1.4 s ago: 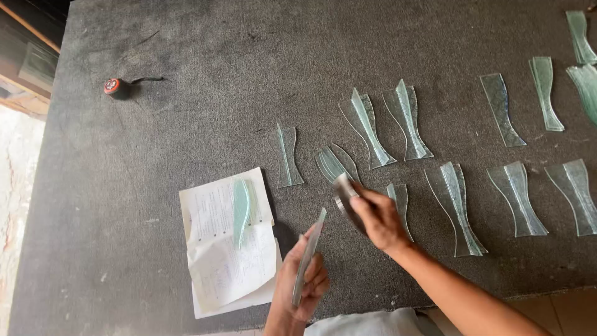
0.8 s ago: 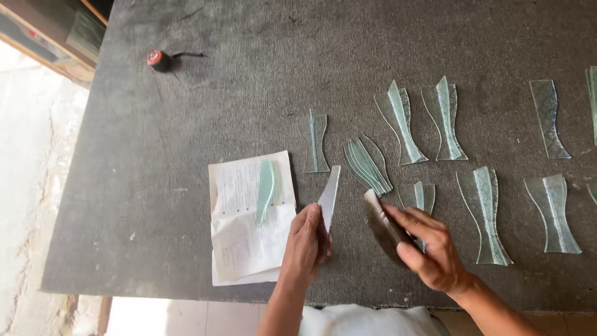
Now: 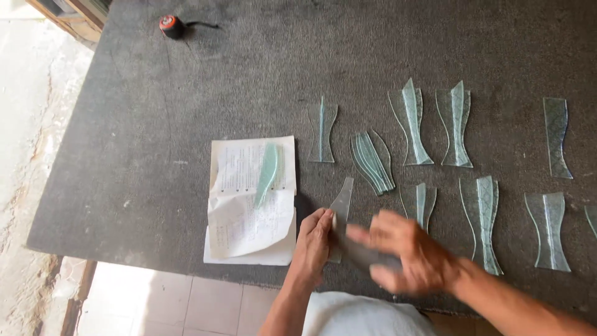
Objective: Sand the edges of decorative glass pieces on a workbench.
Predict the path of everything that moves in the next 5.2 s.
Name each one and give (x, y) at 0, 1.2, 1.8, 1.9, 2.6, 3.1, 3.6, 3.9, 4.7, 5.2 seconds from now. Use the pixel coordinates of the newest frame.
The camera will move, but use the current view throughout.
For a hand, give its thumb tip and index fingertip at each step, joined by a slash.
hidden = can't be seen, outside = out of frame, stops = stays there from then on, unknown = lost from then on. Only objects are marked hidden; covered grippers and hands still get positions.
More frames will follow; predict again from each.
half-round grinding stone: (362, 252) (363, 249) (346, 262) (341, 260) (404, 196) (361, 210) (365, 183) (391, 218) (399, 177) (374, 184)
curved clear glass piece: (340, 217) (337, 221) (329, 212) (334, 213) (320, 206) (310, 210) (317, 207) (322, 199) (341, 200) (366, 232)
left hand: (328, 212)/(338, 226) (325, 217)/(332, 227) (322, 217)/(329, 229) (330, 222)/(338, 231) (323, 207)/(325, 211) (311, 204)/(308, 211) (315, 202)/(312, 212) (321, 197)/(325, 197) (350, 205)/(348, 210) (367, 237)/(364, 232)
right hand: (374, 265)/(343, 231) (373, 261)/(343, 224) (359, 285)/(334, 243) (351, 279)/(327, 237) (413, 204)/(404, 173) (358, 227)/(356, 192) (357, 185)/(365, 162) (405, 226)/(392, 184) (411, 175)/(398, 146) (371, 197)/(376, 163)

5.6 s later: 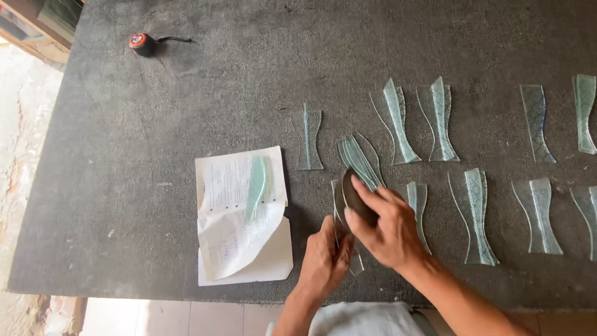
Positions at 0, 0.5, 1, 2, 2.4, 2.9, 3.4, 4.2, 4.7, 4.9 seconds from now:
half-round grinding stone: (353, 202) (380, 199) (361, 189) (363, 235) (364, 249) (364, 249) (371, 236) (360, 247) stops
curved clear glass piece: (345, 233) (338, 204) (341, 225) (277, 213) (299, 225) (301, 214) (269, 185) (266, 175) (269, 186) (269, 186)
left hand: (350, 240)/(346, 235) (328, 222)/(350, 216) (344, 242)/(335, 243) (271, 217)/(272, 215) (280, 278)/(269, 282) (302, 239)/(286, 227) (267, 193)/(254, 194) (282, 187)/(256, 167) (368, 158)/(341, 157) (357, 159)/(342, 154)
right hand: (345, 215)/(350, 183) (385, 200)/(379, 168) (355, 203)/(357, 169) (329, 228)/(319, 214) (311, 215)/(313, 226) (302, 198)/(314, 209) (380, 247)/(376, 251) (389, 267)/(389, 255) (426, 285)/(425, 279) (431, 283)/(431, 276)

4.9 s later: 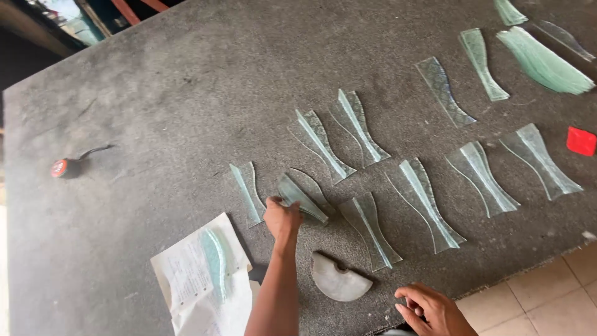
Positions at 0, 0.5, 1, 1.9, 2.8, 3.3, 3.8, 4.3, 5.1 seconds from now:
half-round grinding stone: (339, 280) (339, 280) (335, 275) (282, 237) (296, 213) (316, 251) (320, 214) (326, 216) (322, 288)
curved clear glass piece: (298, 200) (291, 196) (274, 214) (269, 267) (275, 275) (274, 276) (288, 270) (267, 265) (278, 273)
left hand: (297, 202)/(282, 202) (304, 204)/(285, 208) (281, 219)/(282, 226) (275, 283)/(281, 284) (276, 288)/(286, 289) (283, 288)/(278, 293) (293, 287)/(287, 288) (266, 264)/(269, 259) (270, 270)/(281, 267)
right hand: (400, 309)/(398, 300) (362, 310)/(358, 299) (344, 305)/(332, 271) (261, 276)/(264, 239) (278, 226)/(281, 210) (306, 285)/(298, 244) (305, 233)/(305, 203) (312, 236)/(305, 200) (304, 323)/(273, 289)

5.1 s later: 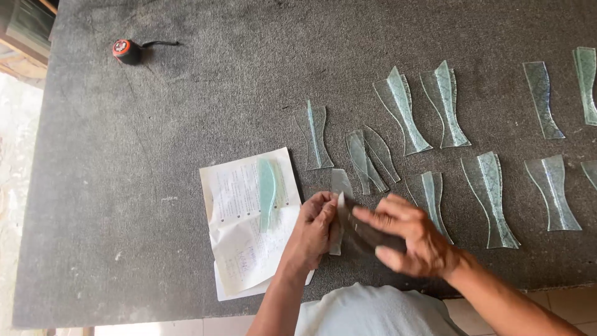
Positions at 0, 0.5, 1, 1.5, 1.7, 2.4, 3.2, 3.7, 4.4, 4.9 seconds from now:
half-round grinding stone: (368, 235) (367, 230) (376, 211) (402, 171) (411, 193) (359, 221) (346, 195) (340, 200) (384, 164) (336, 252)
curved clear glass piece: (339, 207) (337, 214) (339, 235) (333, 206) (324, 208) (318, 206) (321, 211) (316, 216) (315, 198) (308, 202)
left hand: (334, 202)/(341, 203) (333, 205)/(341, 211) (337, 223)/(346, 226) (328, 207)/(332, 213) (315, 201)/(323, 209) (318, 213)/(320, 207) (325, 215)/(323, 201) (318, 219)/(318, 207) (290, 199)/(298, 196) (301, 184)/(317, 172)
right hand: (377, 251)/(351, 213) (383, 246)/(354, 211) (391, 231)/(358, 195) (413, 189)/(403, 161) (428, 202)/(410, 170) (365, 223)/(349, 197) (346, 192)/(340, 178) (342, 204)/(343, 181) (391, 153)/(386, 136) (354, 278)/(321, 232)

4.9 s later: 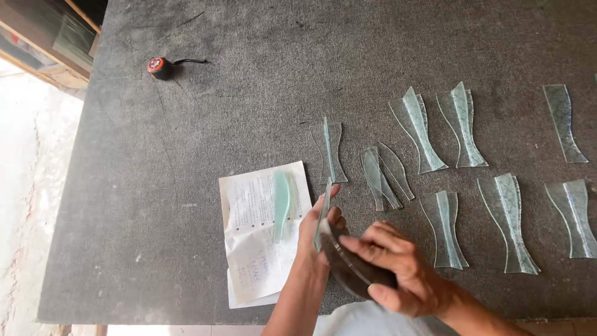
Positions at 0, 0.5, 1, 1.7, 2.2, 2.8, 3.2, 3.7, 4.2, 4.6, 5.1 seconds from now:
half-round grinding stone: (353, 263) (346, 221) (393, 189) (379, 173) (386, 187) (363, 279) (360, 254) (371, 231) (368, 227) (387, 215) (365, 248)
curved clear glass piece: (324, 214) (329, 230) (339, 224) (346, 228) (332, 220) (322, 221) (327, 228) (337, 246) (349, 265) (337, 234) (297, 203)
left hand: (318, 196)/(334, 185) (336, 207)/(350, 196) (322, 201)/(355, 195) (346, 220)/(357, 220) (322, 207)/(332, 219) (321, 215)/(330, 220) (323, 214)/(334, 227) (333, 224)/(342, 250) (346, 233)/(350, 258) (327, 224)/(337, 235) (292, 230)/(299, 200)
right hand: (369, 290)/(339, 243) (357, 237)/(331, 204) (406, 193)/(399, 168) (377, 171)/(375, 148) (395, 202)/(385, 166) (379, 298)/(340, 264) (367, 271)/(339, 238) (376, 243)/(351, 213) (376, 239)/(351, 212) (387, 230)/(374, 198) (367, 267)/(365, 229)

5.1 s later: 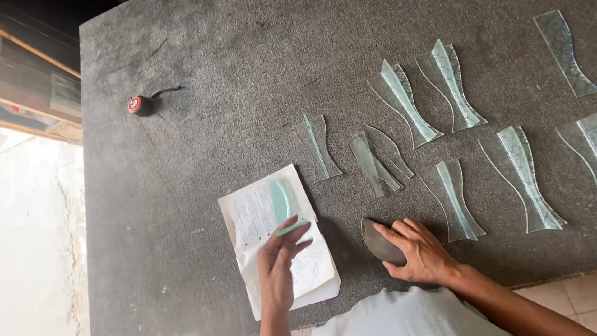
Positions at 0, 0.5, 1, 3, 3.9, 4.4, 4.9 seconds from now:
half-round grinding stone: (381, 243) (380, 243) (381, 247) hidden (320, 246) (325, 232) (337, 214)
curved clear glass piece: (290, 226) (281, 208) (283, 210) (271, 211) stops
curved clear glass piece: (367, 162) (367, 162) (367, 162) (313, 188) (324, 203) (331, 199) (335, 200)
left hand: (294, 252)/(296, 217) (274, 227)/(261, 210) (285, 217)/(270, 215) (304, 202)/(307, 200) (326, 227)/(325, 220) (325, 232)/(326, 228) (321, 231)/(320, 216)

